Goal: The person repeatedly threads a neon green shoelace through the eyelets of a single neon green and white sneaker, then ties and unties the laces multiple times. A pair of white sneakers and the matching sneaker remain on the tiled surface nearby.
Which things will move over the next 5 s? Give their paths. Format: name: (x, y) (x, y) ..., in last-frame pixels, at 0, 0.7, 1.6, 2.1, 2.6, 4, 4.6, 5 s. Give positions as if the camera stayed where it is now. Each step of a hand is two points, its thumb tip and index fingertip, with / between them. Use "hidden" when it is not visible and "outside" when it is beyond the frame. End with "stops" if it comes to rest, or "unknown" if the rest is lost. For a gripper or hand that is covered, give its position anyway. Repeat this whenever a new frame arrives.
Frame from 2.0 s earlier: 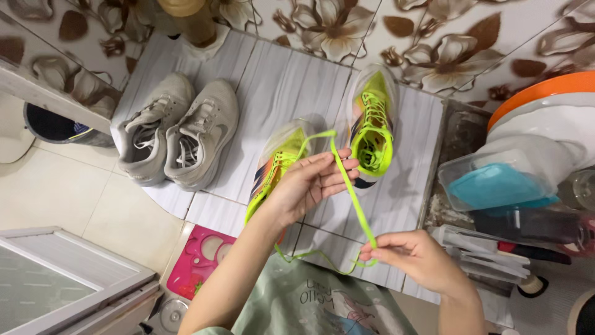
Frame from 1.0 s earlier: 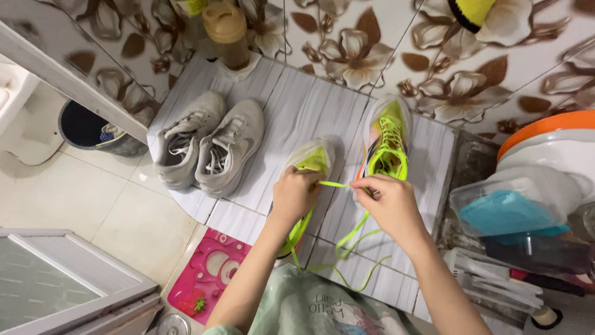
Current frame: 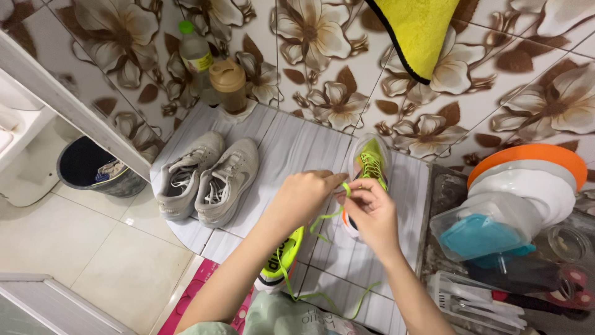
neon green and white sneaker: (284, 244) (284, 244) (284, 244) (284, 244) (304, 211) (300, 202) (296, 213) (294, 217)
neon green shoelace: (344, 189) (348, 190) (343, 216) (326, 227) (332, 212) (319, 197) (317, 195) (303, 215)
left hand: (329, 194)/(342, 178) (320, 176)/(336, 168) (315, 191)/(308, 199) (325, 223)/(327, 224) (301, 215)/(299, 213) (295, 228)/(298, 215) (281, 224)/(282, 218) (250, 249)/(254, 242)
right hand: (342, 200)/(350, 189) (358, 210)/(346, 212) (349, 260)/(342, 260) (331, 264)/(326, 261) (324, 240)/(322, 238) (301, 234)/(310, 231) (295, 248)/(304, 243) (297, 246)/(308, 246)

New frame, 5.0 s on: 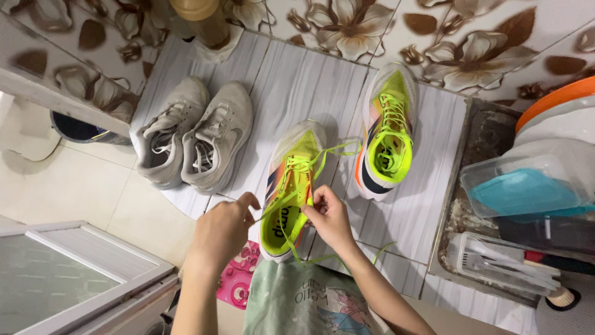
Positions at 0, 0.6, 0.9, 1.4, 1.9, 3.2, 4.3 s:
neon green shoelace: (307, 175) (311, 165) (293, 164) (299, 162) (300, 163) (291, 175) (296, 169)
left hand: (248, 218)/(253, 209) (301, 189)/(300, 186) (267, 205)/(266, 200) (290, 183)/(291, 179) (284, 188)/(285, 185) (270, 207)/(269, 205) (301, 195)/(296, 192)
right hand: (304, 206)/(315, 206) (306, 202)/(314, 214) (305, 200)/(309, 211) (304, 201)/(306, 215) (306, 201)/(307, 214) stops

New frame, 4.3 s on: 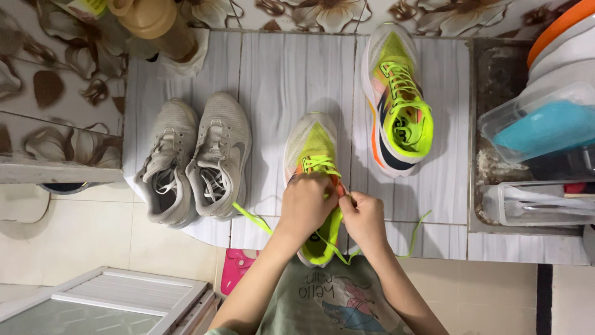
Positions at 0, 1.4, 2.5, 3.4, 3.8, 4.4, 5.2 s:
neon green shoelace: (321, 167) (315, 170) (325, 179) (323, 175) (322, 176) (319, 174) (322, 179)
left hand: (335, 193)/(328, 191) (300, 196)/(297, 174) (320, 181)/(319, 171) (319, 191)/(313, 179) (325, 194)/(318, 191) (311, 191)/(299, 168) (297, 198)/(297, 180)
right hand: (343, 196)/(346, 211) (329, 183)/(327, 178) (336, 187)/(336, 180) (331, 191)/(332, 172) (332, 197)/(340, 194) (331, 189)/(331, 170) (343, 191)/(346, 178)

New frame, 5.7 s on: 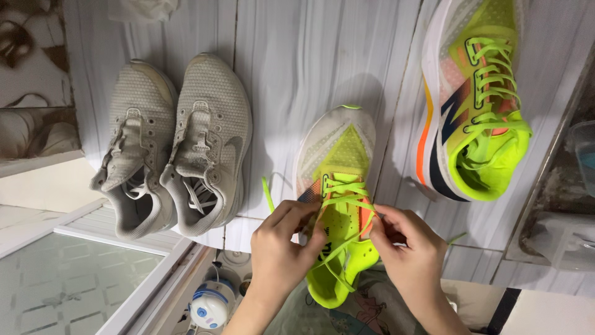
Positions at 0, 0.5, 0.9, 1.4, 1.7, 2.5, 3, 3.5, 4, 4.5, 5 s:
neon green shoelace: (349, 199) (344, 200) (341, 279) (443, 230) (401, 227) (341, 189) (337, 216) (323, 240) (383, 248) (377, 270) (337, 188)
left hand: (319, 227)/(315, 205) (320, 270)/(298, 255) (333, 332)/(323, 319) (334, 247)/(317, 221) (323, 241)/(315, 215) (309, 244)/(313, 210) (321, 249)/(322, 210) (328, 231)/(330, 216) (314, 233)/(311, 205) (307, 230)/(315, 199) (305, 225)/(312, 197)
right hand: (375, 220)/(380, 207) (379, 236)/(378, 217) (343, 287)/(343, 269) outside/(583, 309) (437, 252)/(441, 242) (318, 233)/(317, 220) (340, 266)/(337, 250) (314, 330)/(305, 316) (442, 307)/(440, 278) (429, 317)/(428, 300) (317, 209)/(330, 201)

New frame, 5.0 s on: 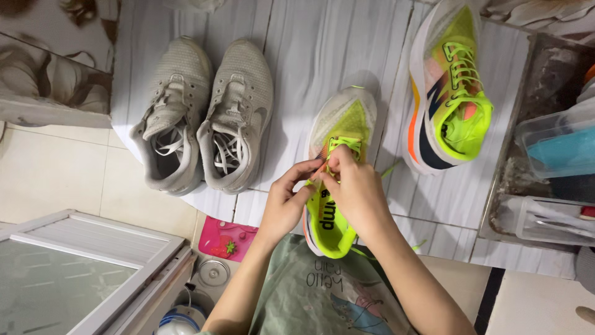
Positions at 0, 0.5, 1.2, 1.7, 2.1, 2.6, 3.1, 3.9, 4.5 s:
neon green shoelace: (342, 152) (349, 170) (381, 192) (381, 201) (373, 183) (358, 177) (358, 178) (358, 173) (358, 202)
left hand: (311, 189)/(319, 163) (318, 194)/(325, 168) (357, 211)/(357, 197) (360, 205)/(360, 189) (319, 211)/(326, 200) (272, 195)/(280, 186) (310, 188)/(301, 193) (335, 221)/(328, 226) (352, 220)/(362, 224)
right hand: (324, 173)/(336, 163) (368, 197)/(363, 186) (433, 222)/(432, 213) (421, 230)/(418, 222) (425, 225)/(430, 213) (427, 207)/(430, 193) (432, 198)/(431, 183) (380, 192)/(382, 181) (379, 217)/(374, 229)

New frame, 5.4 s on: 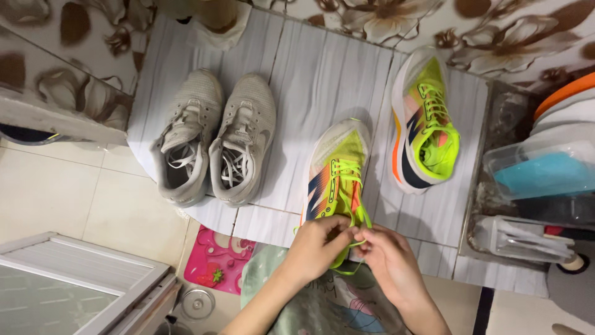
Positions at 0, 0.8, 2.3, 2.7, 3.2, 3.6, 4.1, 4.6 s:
neon green shoelace: (357, 219) (383, 198) (328, 163) (330, 165) (346, 182) stops
left hand: (351, 234)/(347, 232) (423, 281)/(416, 270) (296, 127)/(294, 121) (292, 137)/(290, 126) (326, 214)/(332, 214) (328, 192)/(332, 184) (323, 190)/(329, 186) (328, 184)/(331, 181)
right hand: (371, 232)/(361, 234) (433, 241)/(417, 220) (341, 258)/(347, 248) (380, 237)/(381, 227) (318, 228)/(320, 222) (339, 209)/(348, 194) (334, 202)/(346, 200) (333, 203)/(344, 201)

